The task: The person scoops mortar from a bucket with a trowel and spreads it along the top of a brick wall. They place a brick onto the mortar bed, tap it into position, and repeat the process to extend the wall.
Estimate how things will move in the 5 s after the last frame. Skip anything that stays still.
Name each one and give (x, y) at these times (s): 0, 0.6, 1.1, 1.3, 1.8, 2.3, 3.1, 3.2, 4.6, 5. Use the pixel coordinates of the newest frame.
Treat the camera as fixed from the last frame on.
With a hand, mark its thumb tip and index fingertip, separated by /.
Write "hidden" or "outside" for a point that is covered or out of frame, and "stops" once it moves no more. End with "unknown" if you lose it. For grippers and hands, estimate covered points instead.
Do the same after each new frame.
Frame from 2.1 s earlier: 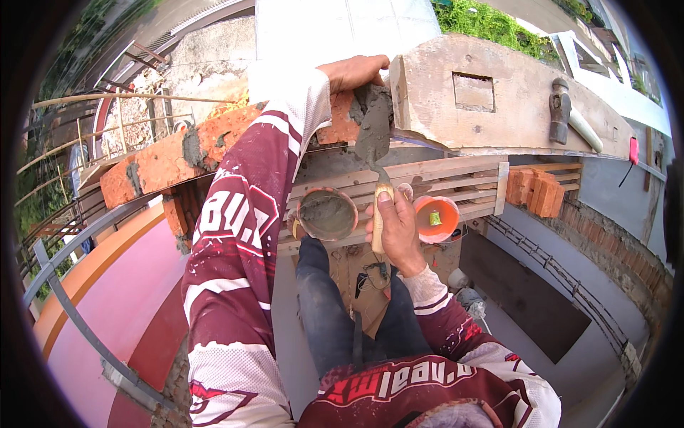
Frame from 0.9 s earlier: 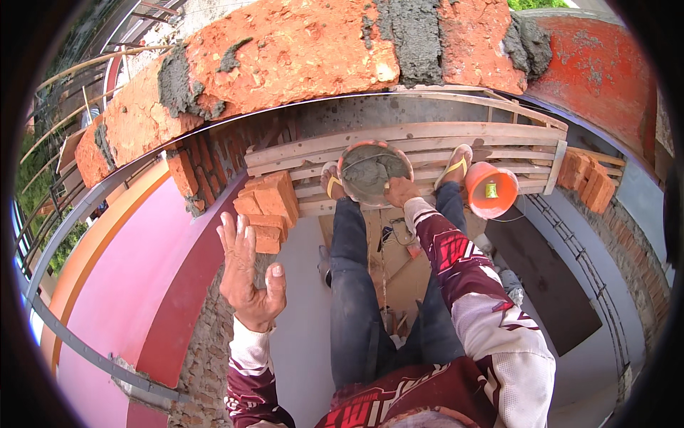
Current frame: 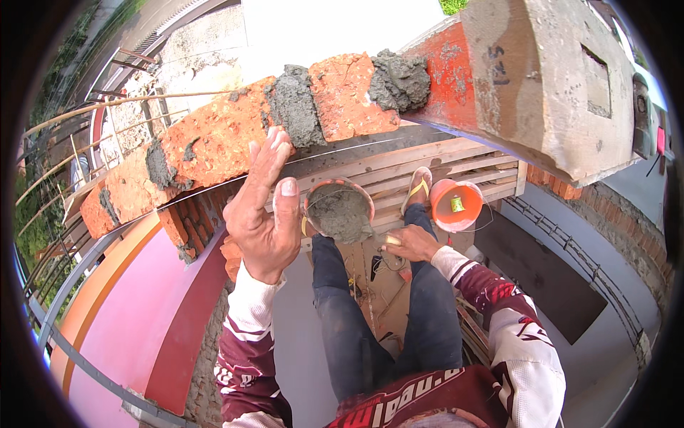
steel trowel with wooden handle: (371, 233) (423, 181) (431, 187) (426, 169) (390, 188) (408, 183) (420, 179) (422, 176) (427, 156) (418, 159)
left hand: (287, 177)/(285, 139) (409, 9)/(403, 41) (408, 33)/(406, 41) (411, 35)/(406, 43) (424, 47)/(389, 64) (422, 56)/(399, 57) (312, 249)/(295, 202) (307, 259)/(291, 220) (295, 319)/(296, 317) (296, 314)/(296, 311)
right hand: (386, 248)/(393, 240) (468, 206)/(436, 215) (469, 214)/(433, 217) (445, 201)/(429, 213) (389, 223)/(385, 228) (396, 230)/(409, 211) (444, 229)/(445, 208) (450, 225)/(450, 203) (464, 185)/(422, 183) (430, 195)/(404, 183)

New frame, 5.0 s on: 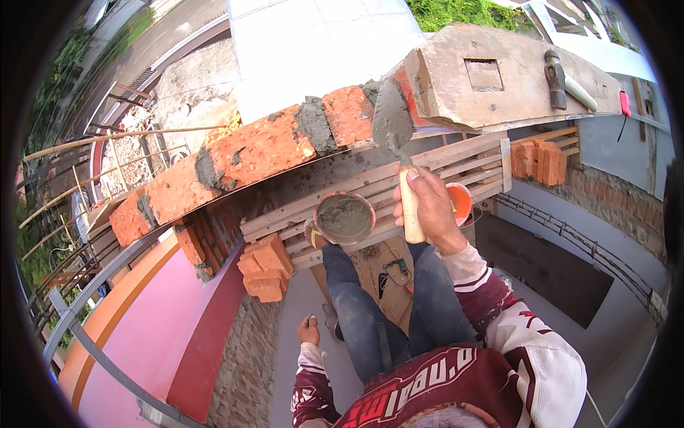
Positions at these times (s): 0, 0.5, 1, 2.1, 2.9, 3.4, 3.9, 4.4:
steel trowel with wooden handle: (403, 157) (351, 234) (354, 227) stops
left hand: (314, 317)/(313, 315) (314, 317)/(314, 314) (304, 313)/(306, 315) (343, 289)/(328, 283) (275, 283)/(276, 290) (331, 287)/(330, 279) (363, 331)/(349, 316) (362, 321)/(349, 302)
right hand: (411, 175)/(393, 172) (366, 254)/(361, 256) (355, 252)/(365, 245) (459, 268)/(448, 276) (462, 259)/(462, 259) (472, 218)/(472, 211) (464, 207)/(464, 193) (448, 249)/(446, 240)

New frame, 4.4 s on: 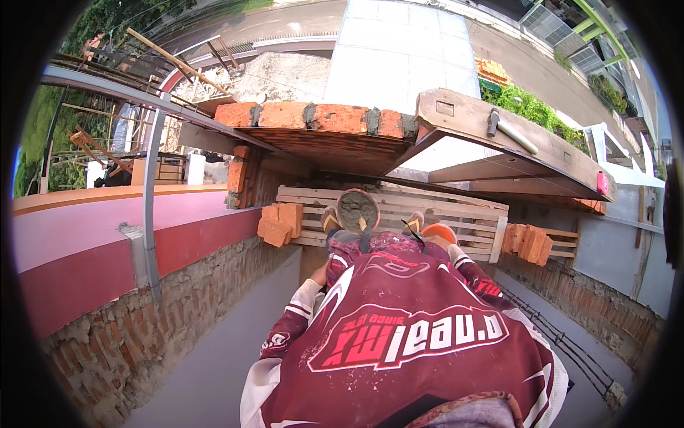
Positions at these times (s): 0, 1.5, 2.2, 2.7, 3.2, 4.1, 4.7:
steel trowel with wooden handle: (361, 218) (361, 218) (361, 218) (363, 222) (386, 208) (367, 196) (372, 228)
left hand: (338, 267)/(335, 254) (364, 291)/(366, 303) (328, 268)/(325, 276) (336, 270)/(318, 256) (340, 265)/(323, 253) stops
right hand: (420, 243)/(421, 241) (437, 231)/(439, 228) (404, 234)/(408, 233) (360, 228)/(368, 229) (389, 224)/(394, 213) (379, 204)/(376, 195) (373, 237)/(380, 231)

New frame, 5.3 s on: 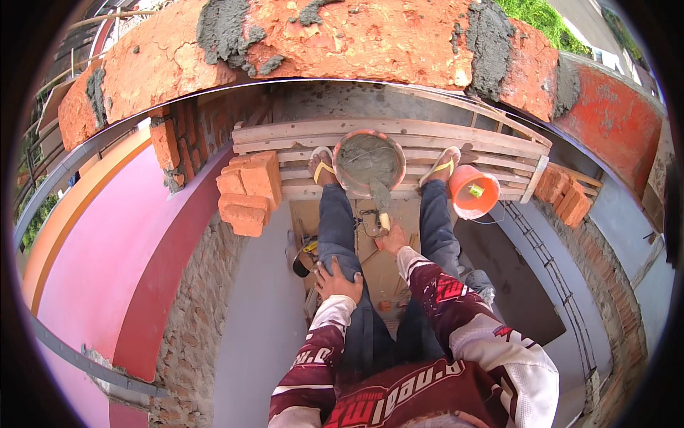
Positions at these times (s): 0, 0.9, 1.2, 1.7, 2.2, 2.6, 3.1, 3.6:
steel trowel with wooden handle: (383, 209) (362, 170) (384, 186) (383, 177) (399, 176) (483, 188) (540, 202) (529, 201)
orange bucket of grey mortar: (369, 163) (369, 163) (369, 163) (369, 163) (382, 162) (465, 163) (541, 178) (531, 179)
left hand: (357, 276)/(331, 257) (352, 278)/(327, 259) (350, 275)/(325, 256) (342, 274)/(319, 254) (324, 248)/(299, 225) (347, 268)/(325, 239) (350, 276)/(332, 262) (345, 292)/(326, 280)
right hand: (382, 230)/(391, 218) (356, 184)/(363, 167) (384, 203)/(389, 186) (332, 159)/(335, 158) (384, 169)/(377, 177) (494, 183)/(478, 186) (559, 189)/(550, 188) (551, 187)/(543, 190)

